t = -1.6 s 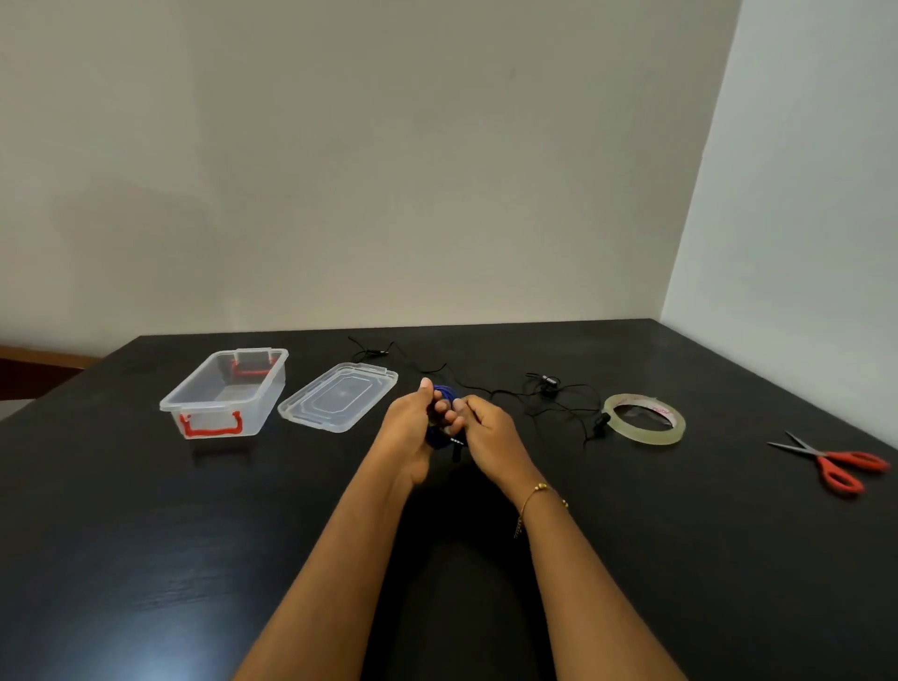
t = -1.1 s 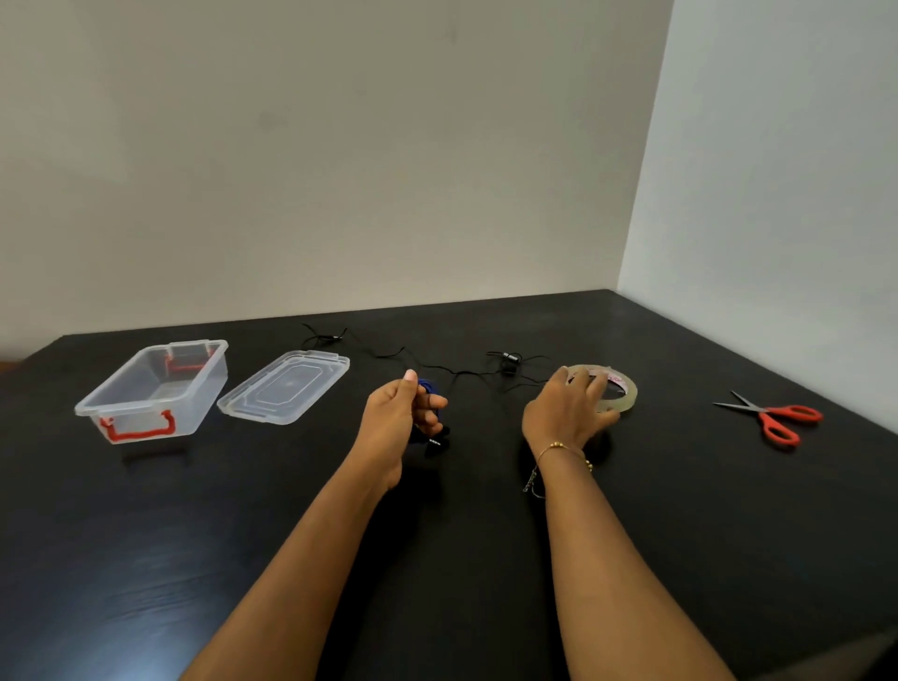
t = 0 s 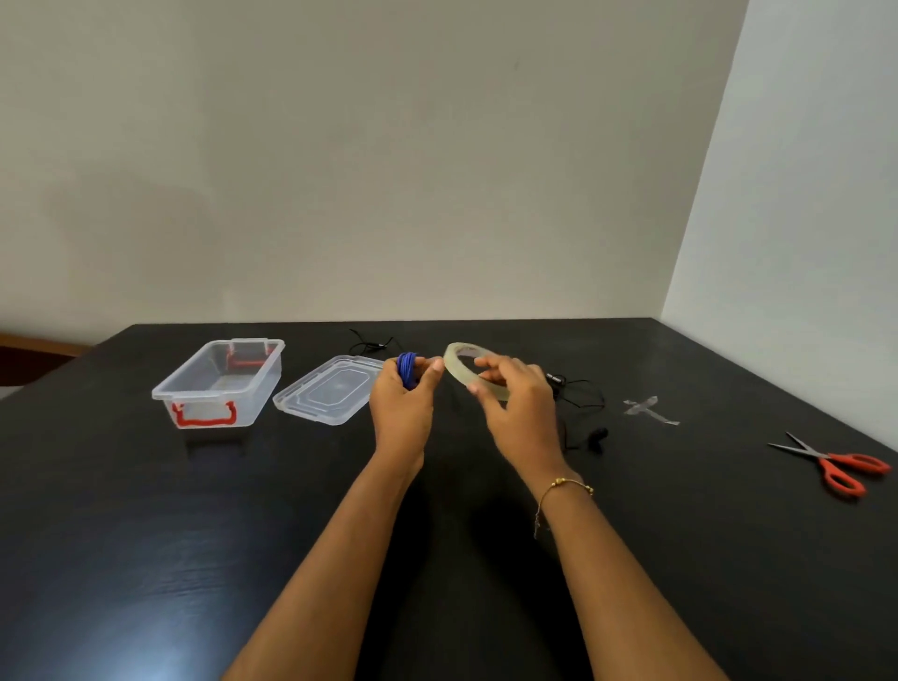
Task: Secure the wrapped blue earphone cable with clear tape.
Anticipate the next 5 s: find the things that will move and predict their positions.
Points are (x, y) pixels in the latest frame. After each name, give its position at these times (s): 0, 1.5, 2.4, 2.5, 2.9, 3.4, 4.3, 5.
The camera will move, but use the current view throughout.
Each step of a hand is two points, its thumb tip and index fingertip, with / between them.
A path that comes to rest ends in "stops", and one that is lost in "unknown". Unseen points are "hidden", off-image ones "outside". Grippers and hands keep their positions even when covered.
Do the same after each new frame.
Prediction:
blue earphone cable: (407, 369) (422, 376) (401, 378) (400, 380) (394, 390) (381, 405) (404, 412) (392, 410)
roll of clear tape: (477, 369) (483, 386) (503, 437) (503, 438) (510, 447) stops
red-handled scissors: (829, 462) (829, 462) (829, 462) (829, 462) (829, 462) (829, 462) (772, 517) (626, 481)
left hand: (439, 359)/(428, 357) (457, 372)/(445, 368) (434, 369)/(417, 363) (431, 371)/(414, 365) (424, 385)/(410, 379) (413, 399)/(394, 388) (435, 407)/(416, 394) (424, 405)/(402, 392)
right hand: (472, 383)/(474, 356) (470, 389)/(475, 363) (455, 422)/(487, 394) (455, 427)/(487, 395) (460, 440)/(496, 410) (695, 460)/(706, 446) (680, 469)/(686, 477) (665, 503)/(651, 486)

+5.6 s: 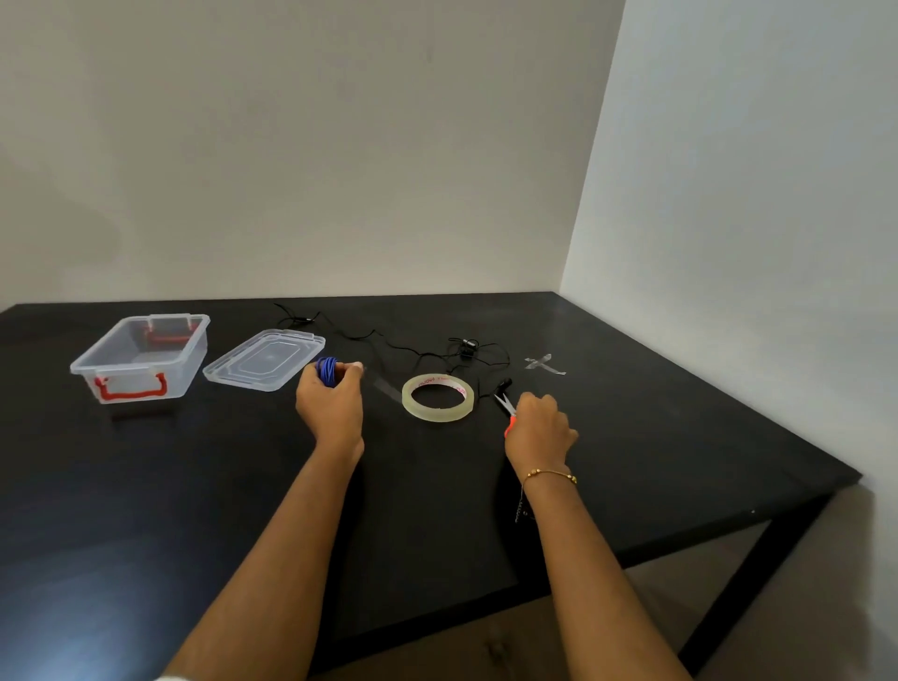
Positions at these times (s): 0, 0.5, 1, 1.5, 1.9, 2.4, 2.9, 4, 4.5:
blue earphone cable: (327, 371) (326, 370) (338, 370) (310, 370) (320, 365) (322, 365) (317, 365) (291, 369) (306, 365)
red-handled scissors: (511, 416) (481, 388) (374, 382) (395, 392) (392, 408) (386, 400) (385, 403) (466, 379) (525, 386)
strip of clear tape: hidden hidden hidden hidden hidden hidden hidden (336, 371) (357, 374)
left hand: (357, 365)/(337, 356) (355, 364)/(343, 360) (359, 367)/(355, 363) (334, 361)/(327, 359) (346, 357)/(336, 353) (347, 358)/(337, 352) (341, 358)/(330, 352) (314, 354)/(305, 352) (330, 351)/(321, 351)
right hand: (523, 424)/(525, 407) (497, 404)/(504, 367) (372, 411)/(375, 368) (394, 389)/(379, 401) (402, 392)/(364, 426) (392, 386)/(365, 412) (389, 393)/(370, 407) (461, 389)/(464, 391) (532, 396)/(540, 396)

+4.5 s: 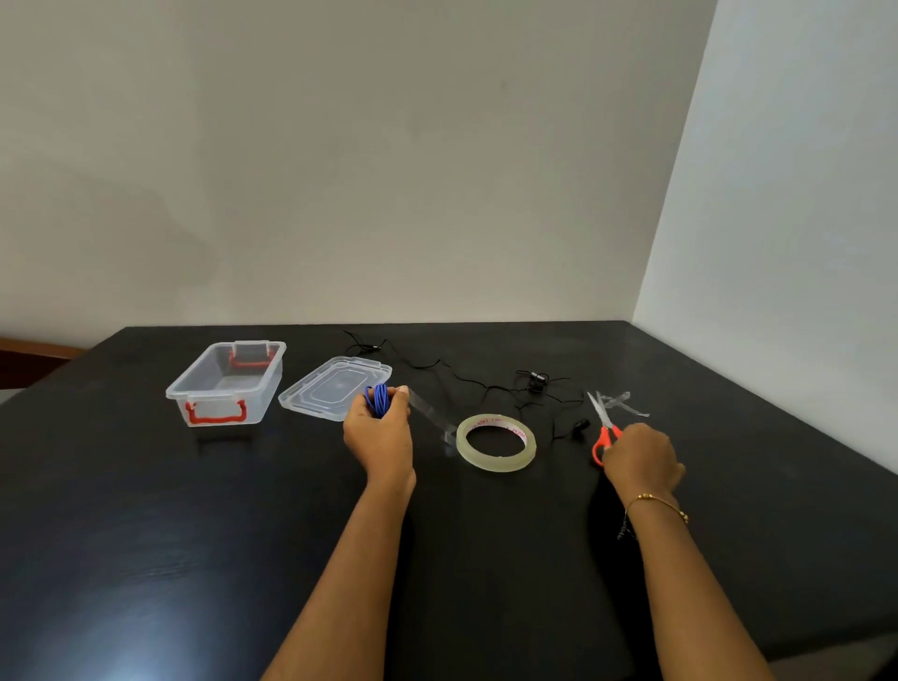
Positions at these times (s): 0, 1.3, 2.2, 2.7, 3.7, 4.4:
left hand: (402, 386)/(395, 387) (410, 384)/(401, 383) (384, 381)/(373, 382) (383, 383)/(372, 384) (389, 383)/(379, 386) (392, 385)/(383, 385)
right hand: (615, 442)/(624, 443) (610, 431)/(607, 423) (453, 422)/(456, 422) (486, 420)/(477, 415) (459, 423)/(467, 439) (462, 450)/(476, 426)

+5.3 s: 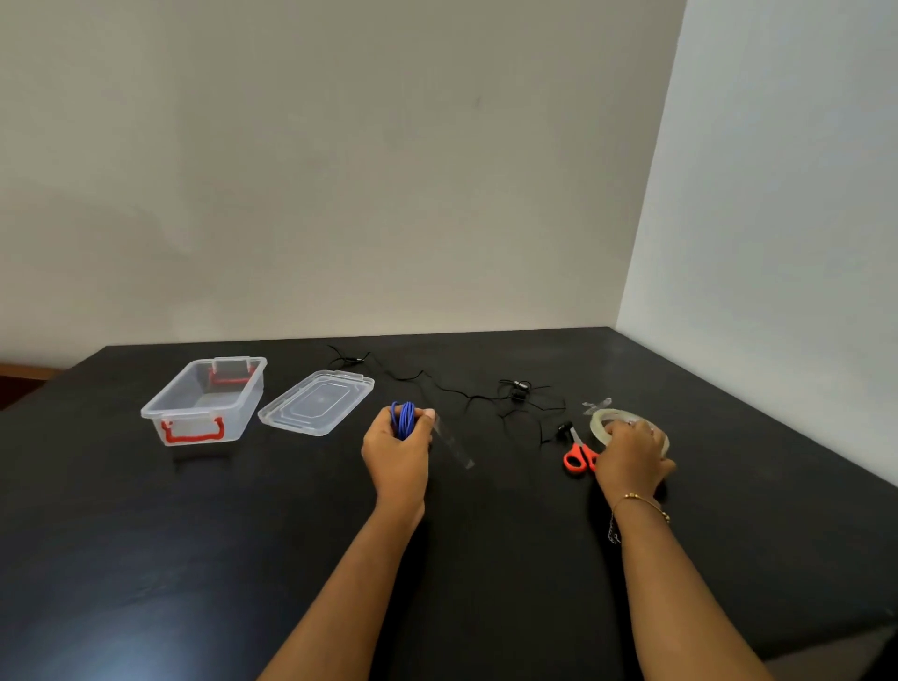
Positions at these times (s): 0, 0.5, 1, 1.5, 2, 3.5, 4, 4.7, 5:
blue earphone cable: (403, 420) (398, 415) (338, 395) (346, 393) (381, 429) (390, 456) (388, 451) (387, 445) (384, 445)
strip of clear tape: (453, 444) (451, 440) (376, 412) (398, 411) (398, 417) hidden hidden hidden hidden
left hand: (430, 410)/(426, 413) (426, 406)/(422, 408) (369, 390)/(361, 388) (373, 390)/(368, 392) (391, 407)/(401, 422) (388, 414)/(386, 439) (382, 410)/(388, 428) (382, 405)/(387, 426) (379, 401)/(383, 424)
right hand: (616, 455)/(610, 427) (588, 417)/(587, 402) (384, 422)/(379, 415) (403, 411)/(396, 410) (400, 408)/(391, 411) (399, 432)/(408, 429) (394, 428)/(387, 419) (389, 416)/(403, 407) (389, 417)/(387, 413)

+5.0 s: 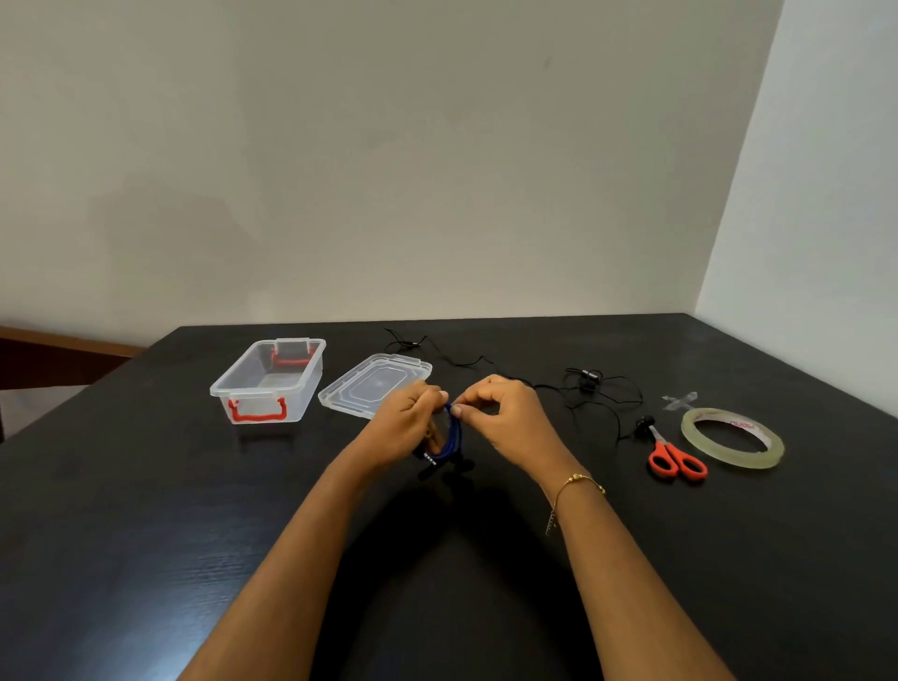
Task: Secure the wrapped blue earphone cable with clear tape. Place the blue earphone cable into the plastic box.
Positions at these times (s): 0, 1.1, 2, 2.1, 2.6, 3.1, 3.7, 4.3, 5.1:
blue earphone cable: (448, 434) (445, 438) (453, 434) (453, 433) (451, 411) (423, 413) (269, 365) (257, 387) (250, 402)
black earphone cable: (537, 385) (537, 385) (537, 385) (537, 385) (537, 385) (537, 385) (537, 385) (537, 385) (488, 380)
left hand: (443, 387)/(446, 412) (443, 390)/(442, 417) (442, 387)/(450, 415) (441, 386)/(450, 414) (433, 371)/(452, 390) (408, 406)/(411, 391) (255, 355)/(251, 354) (235, 382)/(236, 374) (472, 394)/(471, 386)
right hand: (453, 404)/(450, 400) (445, 424)/(440, 402) (454, 406)/(453, 403) (455, 406)/(451, 402) (471, 389)/(462, 395) (437, 403)/(440, 395) (283, 349)/(288, 352) (265, 381)/(276, 364) (504, 401)/(499, 395)

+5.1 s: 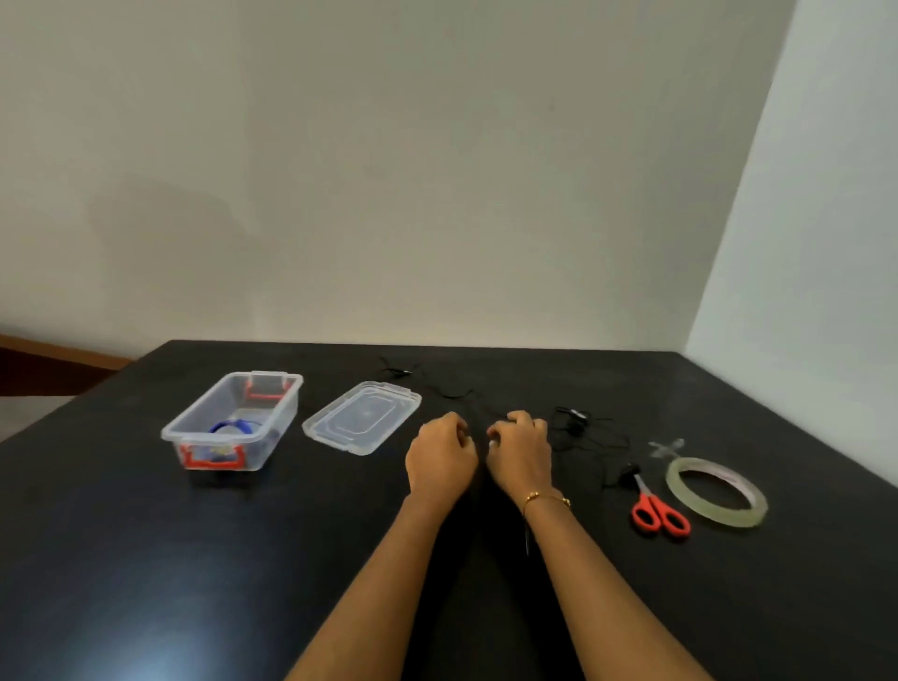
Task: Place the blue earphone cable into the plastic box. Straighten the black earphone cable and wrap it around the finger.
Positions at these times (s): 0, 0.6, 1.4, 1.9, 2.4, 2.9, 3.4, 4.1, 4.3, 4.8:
black earphone cable: (481, 414) (487, 400) (462, 463) (417, 455) (477, 477) (427, 440) (407, 480) (423, 470) (409, 471) (428, 462)
left hand: (464, 432)/(464, 424) (456, 414)/(448, 394) (403, 432)/(429, 409) (379, 445)/(356, 418) (380, 469)/(391, 463) (396, 447)/(360, 469) (350, 470)/(300, 485) (411, 469)/(399, 472) (353, 467)/(335, 482) (383, 466)/(348, 407)
right hand: (496, 439)/(491, 432) (504, 408)/(491, 408) (502, 455)/(492, 427) (435, 468)/(424, 449) (401, 484)/(378, 452) (451, 441)/(450, 452) (439, 469)/(438, 470) (431, 470)/(432, 470) (436, 474)/(443, 483) (443, 465)/(442, 467)

